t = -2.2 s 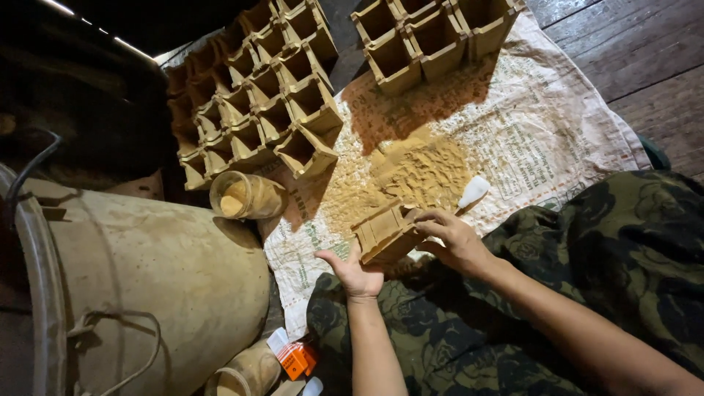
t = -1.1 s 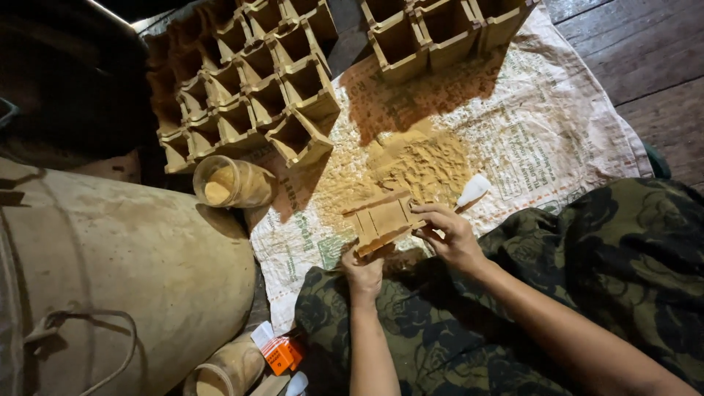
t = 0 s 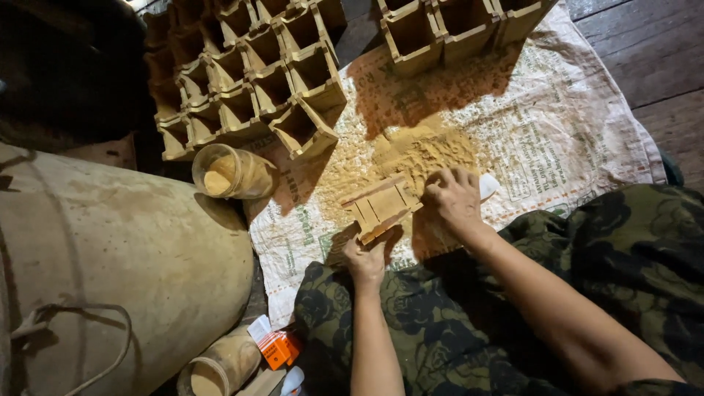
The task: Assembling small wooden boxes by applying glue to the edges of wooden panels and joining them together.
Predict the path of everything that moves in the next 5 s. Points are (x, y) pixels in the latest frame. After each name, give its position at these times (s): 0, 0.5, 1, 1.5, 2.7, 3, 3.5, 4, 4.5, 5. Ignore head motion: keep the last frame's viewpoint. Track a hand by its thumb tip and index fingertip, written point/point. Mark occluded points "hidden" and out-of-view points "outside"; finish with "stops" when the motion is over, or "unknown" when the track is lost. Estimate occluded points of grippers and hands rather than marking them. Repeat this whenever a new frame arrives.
small grooved wooden box: (381, 208) (372, 204) (382, 216) (388, 215) (384, 221) stops
left hand: (390, 233)/(377, 225) (385, 232)/(371, 228) (369, 224)/(359, 250) (363, 216)/(376, 211) (368, 235)/(369, 238) (374, 237)/(374, 234) (375, 234)/(376, 235) (373, 230)/(372, 229) (368, 237)/(367, 234) (370, 237)/(370, 235)
right hand: (434, 195)/(432, 195) (437, 203)/(438, 201) (431, 216)/(431, 213) (435, 214)/(433, 212) (422, 205)/(420, 200) (419, 209)/(419, 202) (416, 205)/(422, 195) (425, 194)/(419, 190) (431, 204)/(438, 202) (418, 208)/(424, 197)

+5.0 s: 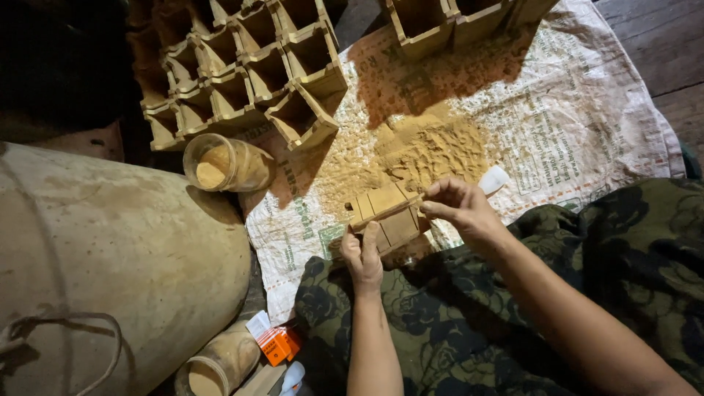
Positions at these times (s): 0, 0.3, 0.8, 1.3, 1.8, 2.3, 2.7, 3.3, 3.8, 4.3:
small grooved wooden box: (386, 217) (387, 217) (391, 219) (389, 217) (384, 222) (371, 218) (376, 218) (390, 218) (397, 211) (389, 212)
left hand: (371, 233)/(370, 231) (372, 232)/(373, 234) (379, 230)/(380, 237) (373, 225)/(378, 236) (375, 220)/(378, 233) (358, 225)/(362, 234) (364, 226)/(367, 235) (380, 223)/(382, 231) (378, 221)/(381, 234) (377, 214)/(379, 221)
right hand: (423, 206)/(429, 194) (419, 209)/(428, 190) (416, 211)/(427, 191) (440, 192)/(442, 184) (440, 213)/(438, 208) (408, 197)/(412, 199) (400, 205)/(408, 195) (403, 203)/(413, 188) (403, 210)/(416, 182) (486, 199)/(469, 179)

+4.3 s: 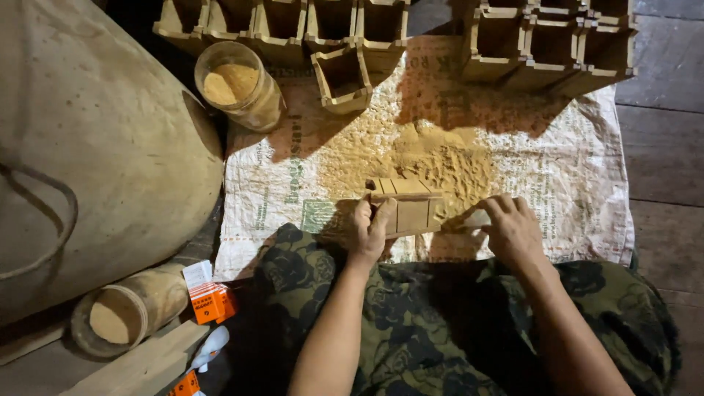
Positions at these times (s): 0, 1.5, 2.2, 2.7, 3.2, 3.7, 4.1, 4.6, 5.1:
small white glue bottle: (477, 219) (475, 206) (456, 217) stops
right hand: (484, 229)/(480, 204) (465, 214)/(479, 196) (460, 219)/(463, 212) (453, 217)/(457, 213) stops

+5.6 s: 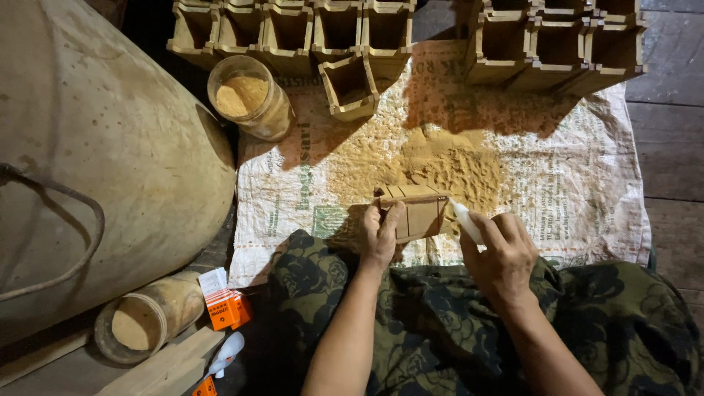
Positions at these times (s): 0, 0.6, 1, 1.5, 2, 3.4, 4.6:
small grooved wooden box: (411, 212) (411, 213) (411, 212) (412, 212) (411, 213) (434, 211) (396, 203)
small white glue bottle: (468, 222) (471, 221) (469, 222) (509, 204) (517, 208) (525, 198) (525, 198)
left hand: (396, 209)/(396, 211) (395, 210)/(394, 213) (398, 208)/(397, 212) (396, 205)/(395, 213) (389, 199)/(385, 208) (412, 224)/(411, 214) (369, 204)/(367, 202)
right hand: (465, 223)/(471, 218) (470, 220)/(476, 217) (470, 222)/(473, 219) (497, 210)/(511, 202) (512, 218)/(536, 199) (461, 211)/(459, 216) (453, 229)/(458, 210)

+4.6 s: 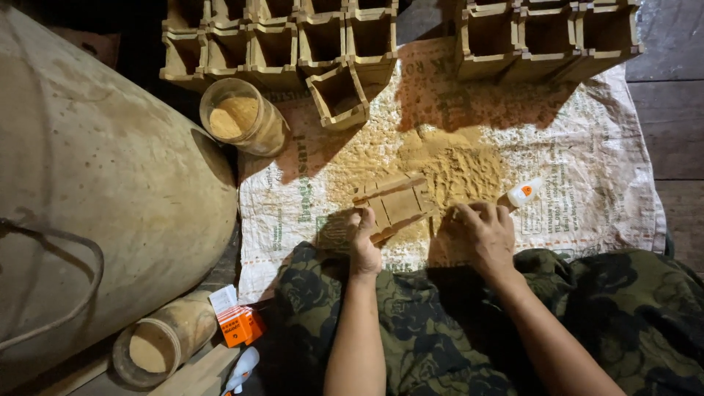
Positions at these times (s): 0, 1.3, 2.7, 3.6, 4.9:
right hand: (454, 228)/(457, 209) (436, 221)/(447, 203) (452, 212)/(452, 211) (445, 222)/(451, 205) (434, 220)/(439, 217)

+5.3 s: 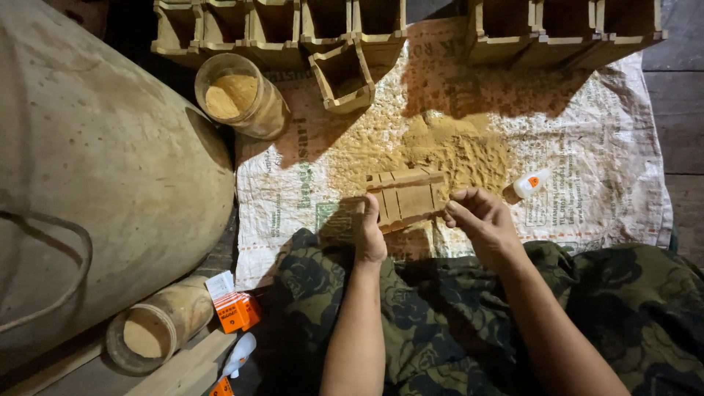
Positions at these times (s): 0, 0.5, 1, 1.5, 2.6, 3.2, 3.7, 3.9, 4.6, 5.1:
left hand: (369, 198)/(373, 188) (370, 199)/(388, 197) (368, 206)/(378, 196) (366, 199)/(386, 212) (367, 202)/(380, 195) (367, 196)/(382, 221) (374, 198)/(391, 214) (372, 199)/(387, 220) (367, 199)/(387, 206) (369, 198)/(383, 183)
right hand: (451, 206)/(458, 197) (457, 207)/(461, 195) (444, 219)/(457, 195) (436, 221)/(454, 190) (445, 221)/(458, 208) (451, 226)/(460, 201) (444, 214)/(455, 193) (447, 232)/(462, 198) (494, 192)/(506, 195) (528, 166)/(566, 176)

